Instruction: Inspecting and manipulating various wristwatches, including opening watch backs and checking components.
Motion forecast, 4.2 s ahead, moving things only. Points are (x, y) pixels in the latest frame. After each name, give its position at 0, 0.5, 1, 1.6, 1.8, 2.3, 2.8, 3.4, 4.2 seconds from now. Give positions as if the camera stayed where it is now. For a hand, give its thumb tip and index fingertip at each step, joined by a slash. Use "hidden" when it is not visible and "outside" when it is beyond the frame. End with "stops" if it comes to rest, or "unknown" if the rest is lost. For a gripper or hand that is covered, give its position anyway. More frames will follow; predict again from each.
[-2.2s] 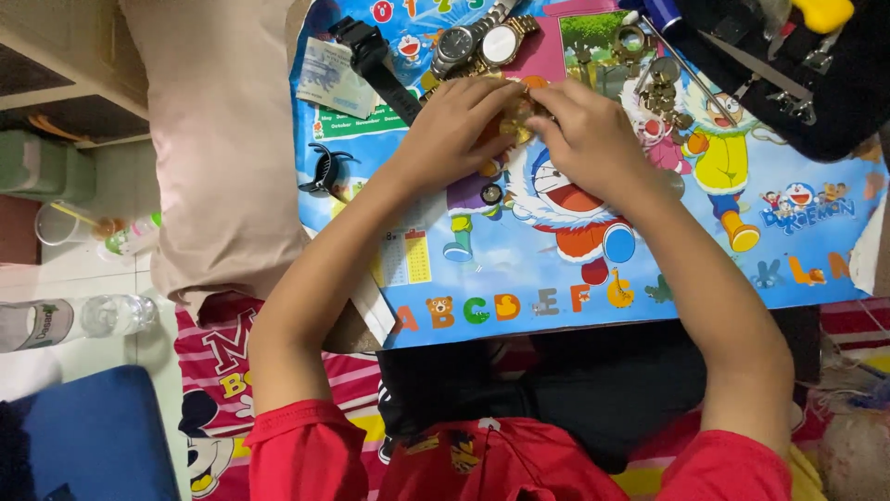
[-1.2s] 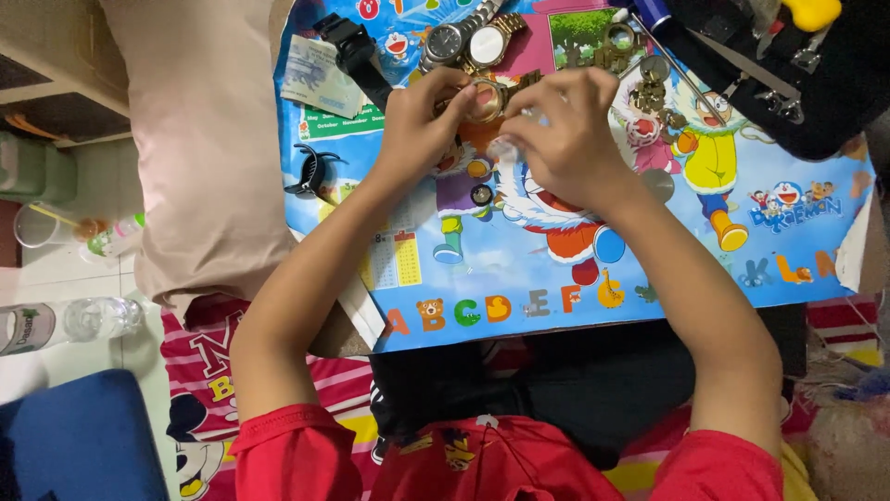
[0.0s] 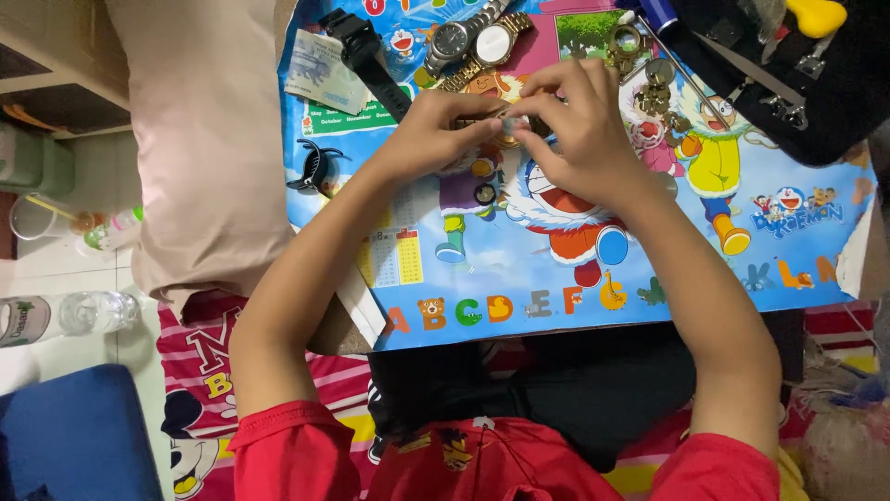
gold watch case with metal bracelet: (501, 114) (505, 121) (506, 129) (509, 124) (510, 124) (510, 123) (509, 123) (509, 122) (517, 103)
round gold watch dial: (513, 127) (508, 132) (509, 139) (509, 131) (510, 130) (509, 130) (509, 128) (510, 125) (519, 108)
left hand: (493, 127)/(505, 109) (499, 135)/(510, 119) (499, 141)/(502, 129) (499, 130)/(498, 117) (499, 130)/(497, 118) (501, 130)/(497, 120) (498, 135)/(497, 119) (483, 128)/(500, 108) (489, 120)/(517, 101)
right hand: (517, 127)/(518, 112) (518, 137)/(520, 117) (523, 142)/(519, 121) (529, 135)/(521, 108) (527, 133)/(522, 108) (526, 133)/(522, 109) (528, 129)/(520, 112) (528, 130)/(523, 107) (553, 101)/(542, 106)

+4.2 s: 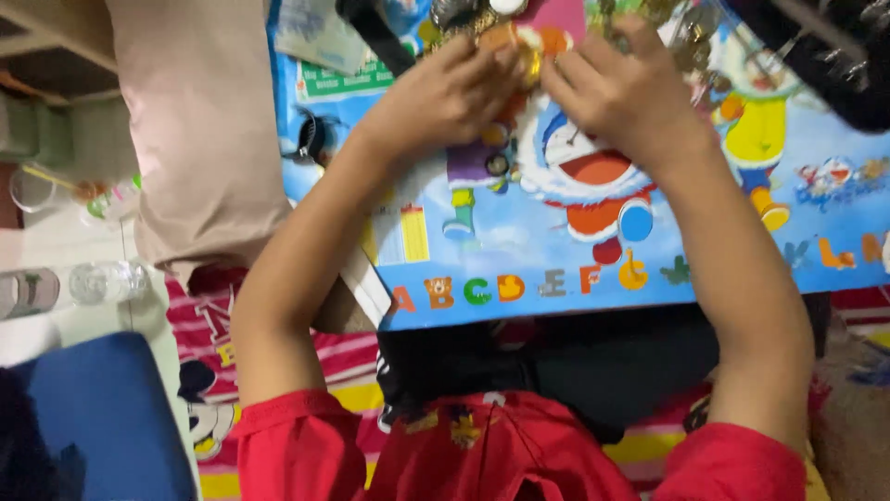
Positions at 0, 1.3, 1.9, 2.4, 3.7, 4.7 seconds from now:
gold watch case with metal bracelet: (526, 58) (486, 46) (494, 40) (512, 54) (525, 69) (523, 70)
round gold watch dial: (528, 64) (501, 86) (499, 82) (521, 77) stops
left hand: (494, 79)/(526, 55) (459, 33)/(463, 23) (469, 23)/(467, 19) (496, 44)/(496, 37) (508, 55)/(506, 44) (508, 58)/(507, 48)
right hand: (567, 55)/(555, 60) (533, 75)/(523, 79) (519, 103)/(508, 80) (536, 59)/(538, 63) (531, 59)/(553, 25) (530, 70)/(532, 47)

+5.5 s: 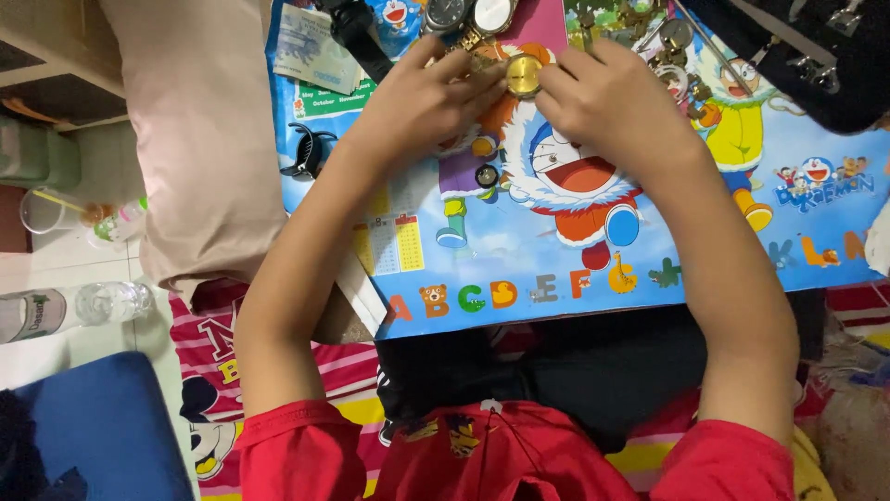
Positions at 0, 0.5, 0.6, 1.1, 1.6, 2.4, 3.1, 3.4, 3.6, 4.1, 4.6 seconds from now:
gold watch case with metal bracelet: (523, 74) (520, 72) (515, 72) (517, 78) (512, 87) (504, 87) (513, 144) (513, 141) (513, 139) (510, 146) (511, 150)
round gold watch dial: (523, 75) (520, 74) (515, 73) (515, 83) (508, 111) (499, 123) (515, 140) (515, 139) (514, 139) (509, 146) (509, 151)
left hand: (474, 96)/(506, 68) (492, 98)/(492, 73) (483, 88)/(488, 63) (475, 82)/(501, 65) (470, 97)/(457, 46) (461, 98)/(488, 75) (493, 145)/(485, 117) (519, 150)/(495, 116) (514, 150)/(500, 115) (500, 165)/(508, 124) (502, 170)/(515, 131)
right hand: (566, 85)/(564, 94) (560, 72)/(554, 64) (571, 76)/(552, 66) (586, 81)/(565, 74) (603, 80)/(574, 59) (521, 124)/(517, 119) (527, 128)/(526, 118) (533, 124)/(528, 119) (533, 122)/(528, 117) (549, 94)/(546, 86) (550, 90)/(545, 85)

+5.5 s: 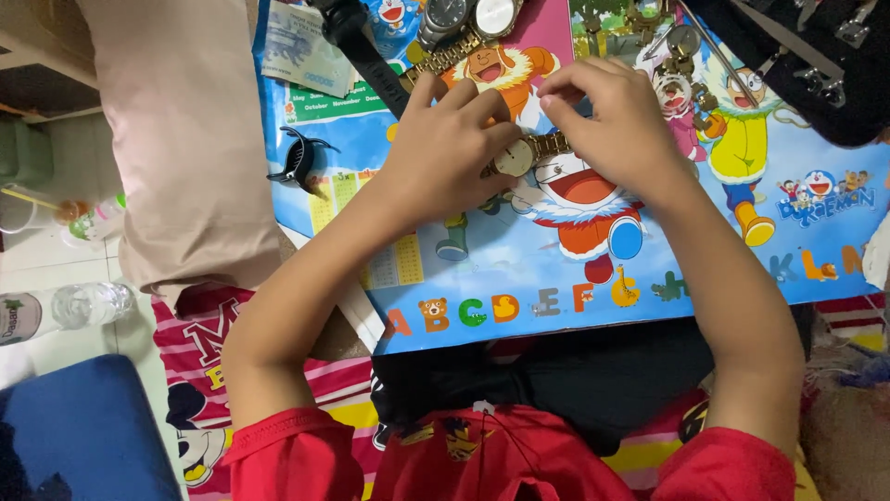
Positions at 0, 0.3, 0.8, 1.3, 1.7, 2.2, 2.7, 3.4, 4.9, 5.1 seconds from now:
left hand: (511, 176)/(511, 133) (511, 176)/(512, 135) (511, 170)/(510, 147) (514, 160)/(507, 159) (512, 168)/(513, 148) (509, 169)/(519, 126) (506, 168)/(522, 123) (507, 173)/(524, 127) (505, 170)/(519, 153) (509, 168)/(513, 159)
right hand: (549, 101)/(546, 93) (549, 102)/(546, 93) (549, 104)/(547, 93) (549, 103)/(549, 93) (550, 100)/(549, 94) (550, 102)/(551, 95) (548, 103)/(549, 98) (547, 104)/(548, 99) (562, 124)/(557, 118) (558, 165)/(562, 148)

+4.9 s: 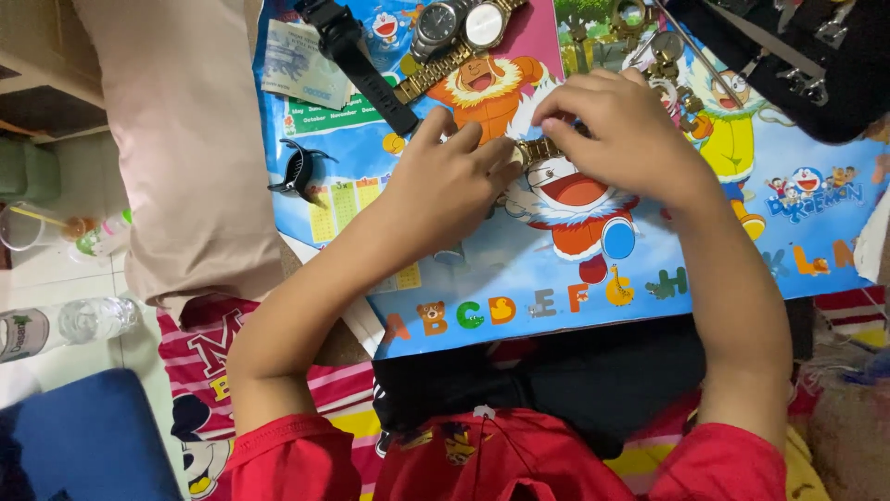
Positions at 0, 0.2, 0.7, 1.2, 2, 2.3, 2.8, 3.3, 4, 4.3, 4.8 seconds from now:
gold watch case with metal bracelet: (519, 156) (519, 155) (504, 156) (502, 159) (501, 149) (499, 146) (512, 146) (508, 124) (482, 122) stops
round gold watch dial: (516, 156) (513, 155) (500, 158) (500, 160) (497, 151) (496, 148) (506, 155) (503, 156) (499, 152) (498, 151) (517, 159)
left hand: (496, 176)/(509, 159) (499, 174)/(504, 165) (503, 164)/(494, 127) (506, 170)/(491, 137) (497, 161)/(497, 133) (494, 158)/(498, 139) (487, 171)/(507, 144) (483, 132)/(497, 102) (460, 114)/(460, 72) (464, 112)/(464, 81) (474, 115)/(470, 106)
right hand: (549, 131)/(545, 125) (548, 170)/(551, 154) (545, 186)/(549, 164) (540, 173)/(551, 167) (555, 156)/(565, 150) (547, 145)/(548, 127) (554, 140)/(538, 126) (538, 128)/(536, 105) (500, 171)/(499, 133) (513, 161)/(502, 138) (513, 180)/(512, 141)

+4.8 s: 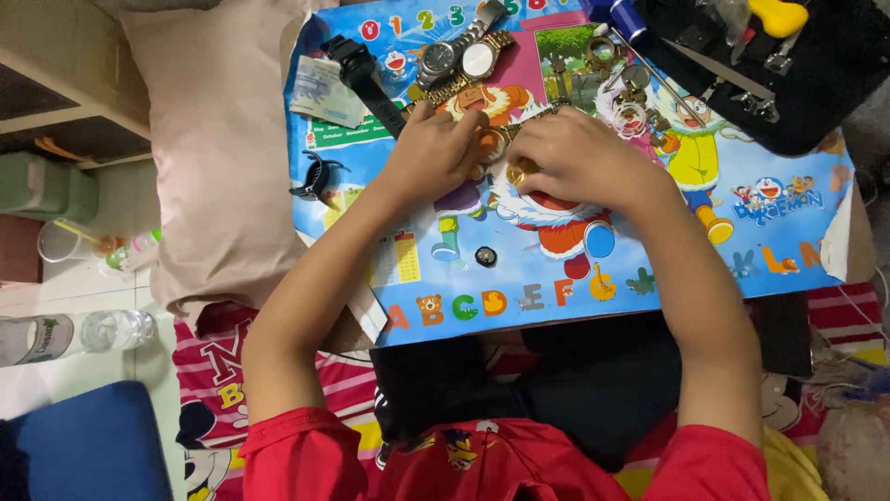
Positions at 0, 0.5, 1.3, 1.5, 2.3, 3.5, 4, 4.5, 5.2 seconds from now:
gold watch case with metal bracelet: (491, 143) (492, 154) (483, 158) (485, 160) (491, 164) (495, 170) stops
round gold watch dial: (517, 173) (505, 178) (484, 156) (486, 158) (491, 165) stops
left hand: (480, 136)/(477, 129) (481, 142)/(475, 141) (483, 173)/(484, 143) (484, 180)/(487, 148) (487, 188)/(491, 153) (488, 188)/(482, 159) (489, 189)/(482, 161) (490, 185)/(484, 160) (494, 189)/(492, 158)
right hand: (514, 192)/(513, 159) (522, 179)/(511, 174) (502, 178)/(494, 175) (503, 180)/(495, 176) (505, 182)/(501, 141) (500, 180)/(507, 158) stops

